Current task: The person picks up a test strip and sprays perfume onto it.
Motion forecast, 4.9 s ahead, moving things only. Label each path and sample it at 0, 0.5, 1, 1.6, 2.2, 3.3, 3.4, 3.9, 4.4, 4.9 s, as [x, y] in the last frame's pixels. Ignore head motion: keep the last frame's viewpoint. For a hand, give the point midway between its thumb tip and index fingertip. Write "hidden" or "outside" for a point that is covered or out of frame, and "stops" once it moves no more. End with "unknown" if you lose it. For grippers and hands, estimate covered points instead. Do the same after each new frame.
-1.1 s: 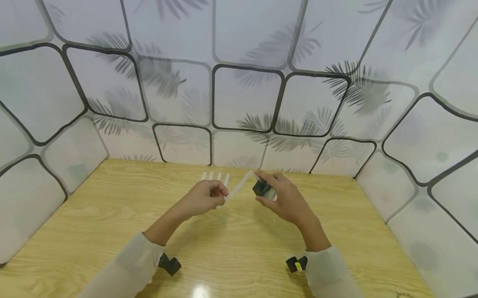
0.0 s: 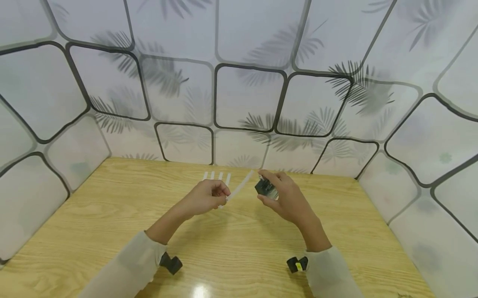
white paper test strip: [240, 185] [241, 186] [239, 183] [227, 179] [203, 179] [194, 184] stops
left hand: [227, 198] [227, 199] [226, 197] [215, 191] [196, 187] [191, 188] stops

